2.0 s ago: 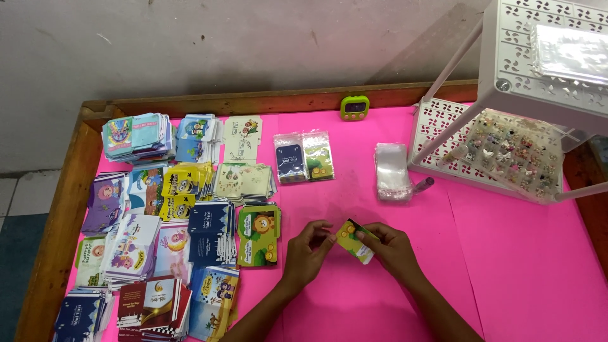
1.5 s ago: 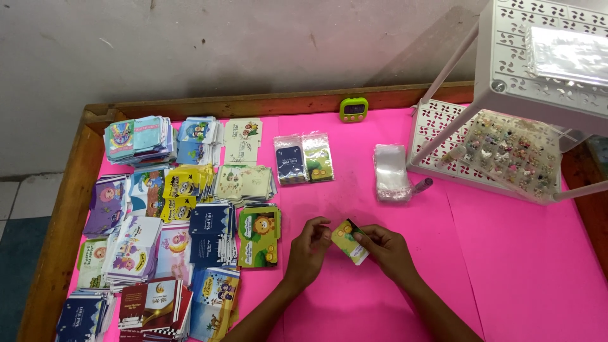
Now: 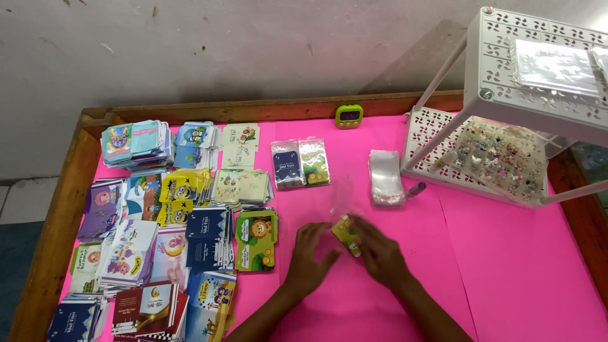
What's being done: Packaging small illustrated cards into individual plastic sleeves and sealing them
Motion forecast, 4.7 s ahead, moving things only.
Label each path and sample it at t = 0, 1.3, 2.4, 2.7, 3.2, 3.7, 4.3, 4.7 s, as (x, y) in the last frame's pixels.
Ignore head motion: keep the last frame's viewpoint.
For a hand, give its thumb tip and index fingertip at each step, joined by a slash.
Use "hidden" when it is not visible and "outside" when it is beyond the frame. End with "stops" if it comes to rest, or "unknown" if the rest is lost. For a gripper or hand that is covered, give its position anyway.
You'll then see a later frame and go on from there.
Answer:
folded green lion card: (349, 236) (346, 241) (334, 236) (332, 239) (339, 230) (339, 229) (336, 235) (333, 232)
clear plastic sleeve: (341, 201) (307, 222) (325, 232) (335, 239) (344, 232) (344, 232) (342, 237) (335, 223)
left hand: (340, 249)/(329, 224) (322, 231)/(319, 213) (328, 238)/(324, 218) (338, 245)/(333, 230) (329, 239)/(329, 232) (334, 243)/(331, 233) (323, 237)/(322, 230) (343, 251)/(333, 235)
right hand: (356, 243)/(352, 221) (352, 244)/(354, 237) (349, 248)/(347, 239) (350, 248)/(349, 240) (353, 243)/(353, 232) (353, 243)/(359, 236) (355, 243)/(358, 237) (346, 245)/(341, 242)

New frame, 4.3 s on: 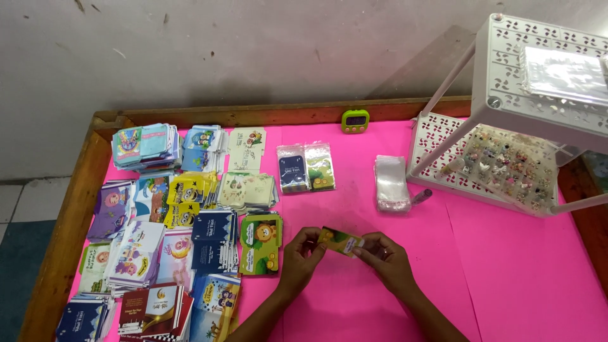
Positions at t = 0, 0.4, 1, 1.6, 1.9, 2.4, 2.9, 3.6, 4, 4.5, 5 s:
folded green lion card: (339, 242) (336, 239) (341, 231) (323, 171) (317, 173) stops
clear plastic sleeve: (345, 244) (338, 231) (342, 227) (322, 164) (315, 166) stops
left hand: (326, 244)/(325, 236) (346, 258)/(336, 242) (333, 243)/(333, 241) (339, 253)/(335, 240) (338, 253)/(336, 242) (338, 254)/(337, 242) (298, 239)/(292, 231) (283, 237)/(264, 230) (267, 234)/(266, 235) (261, 233)/(262, 231) (261, 233)/(262, 229)
right hand: (358, 250)/(361, 245) (348, 252)/(344, 249) (353, 245)/(348, 238) (335, 181)/(339, 179) (327, 183)/(331, 180) (328, 181)/(331, 173) (340, 211)/(341, 200) (348, 227)/(348, 215) stops

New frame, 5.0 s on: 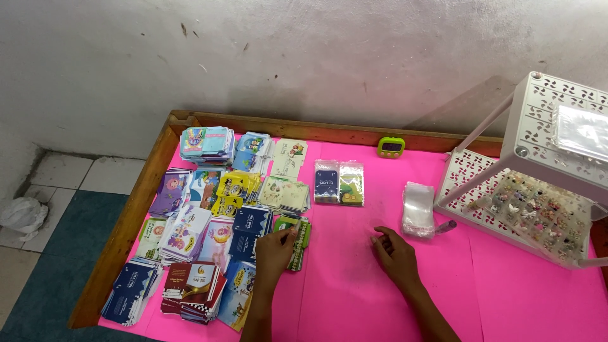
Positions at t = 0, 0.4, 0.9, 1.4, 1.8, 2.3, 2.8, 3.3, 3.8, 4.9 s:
green lion card with white back: (292, 240) (293, 240) (295, 241) (352, 261) (362, 255) (361, 247) stops
small purple pen tool: (446, 227) (446, 227) (446, 227) (446, 227) (446, 227) (438, 243) (394, 275) (369, 287) (381, 249) (392, 270)
left hand: (295, 232)/(295, 229) (291, 230)/(293, 236) (296, 230)/(292, 239) (351, 240)/(352, 236) (375, 256)/(377, 240) (359, 260)/(377, 252) (365, 253)/(371, 245) (364, 252)/(368, 246) (365, 253)/(368, 252) (363, 252)/(365, 250)
right hand: (373, 241)/(375, 231) (374, 241)/(374, 231) (374, 241)/(375, 231) (418, 244)/(421, 242) (439, 226)/(468, 221) (430, 240)/(435, 231) (387, 271)/(392, 264) (363, 282)/(367, 276) (373, 243)/(378, 241) (384, 265)/(388, 261)

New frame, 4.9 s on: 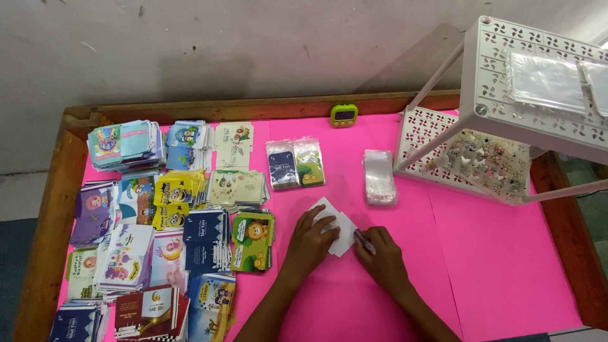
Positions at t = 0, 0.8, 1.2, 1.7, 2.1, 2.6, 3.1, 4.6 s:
small purple pen tool: (365, 242) (352, 222) (347, 219) (347, 262) (352, 254) (351, 223) (351, 224) (359, 234)
left hand: (334, 233)/(336, 231) (336, 234)/(338, 230) (337, 233)/(337, 229) (337, 236)/(331, 208) (336, 235)/(337, 212) (334, 235)/(338, 226) stops
right hand: (357, 241)/(360, 236) (344, 222)/(347, 217) (340, 219)/(344, 215) (339, 260)/(343, 255) (345, 254)/(347, 248) (343, 223)/(346, 219) (343, 224)/(345, 219) (350, 235)/(353, 229)

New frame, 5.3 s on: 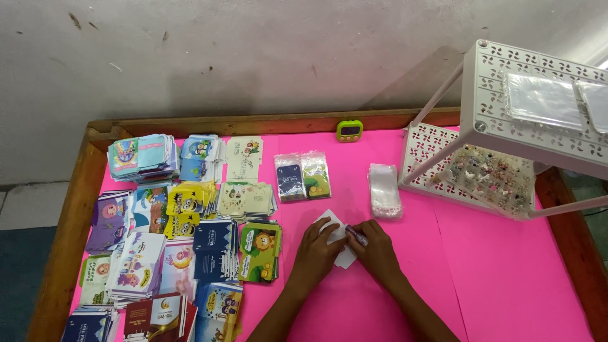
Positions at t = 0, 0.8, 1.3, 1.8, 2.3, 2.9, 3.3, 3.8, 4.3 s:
small purple pen tool: (356, 236) (355, 272) (363, 264) (353, 233) (353, 231) (358, 275) (423, 215) (414, 211) (414, 211)
left hand: (341, 245)/(345, 237) (341, 246)/(345, 239) (340, 245)/(343, 240) (340, 245)/(344, 238) (340, 246)/(343, 236) (341, 246)/(347, 236) (350, 276)/(349, 246) (344, 264)/(349, 246) (341, 258)/(347, 246)
right hand: (349, 235)/(352, 231) (348, 272)/(351, 264) (353, 263)/(357, 257) (347, 235)/(349, 229) (346, 233)/(348, 227) (350, 272)/(353, 265) (417, 217)/(426, 210) (418, 221)/(442, 214) (360, 252)/(363, 250)

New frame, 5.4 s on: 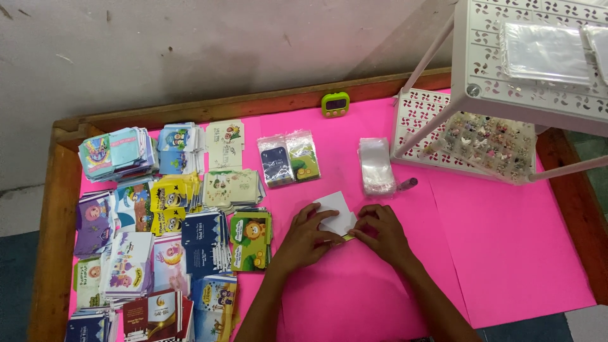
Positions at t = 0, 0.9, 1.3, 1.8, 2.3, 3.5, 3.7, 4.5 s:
left hand: (332, 243)/(341, 242) (333, 244)/(342, 242) (332, 244)/(340, 242) (328, 246)/(341, 240) (328, 248)/(338, 237) (326, 246)/(338, 236) (325, 246)/(337, 236) (328, 246)/(339, 228)
right hand: (352, 231)/(356, 229) (355, 232)/(359, 222) (354, 233)/(359, 222) (358, 233)/(362, 236) (337, 249)/(344, 260) (356, 241)/(363, 252) (363, 237)/(369, 249) (345, 246)/(351, 255)

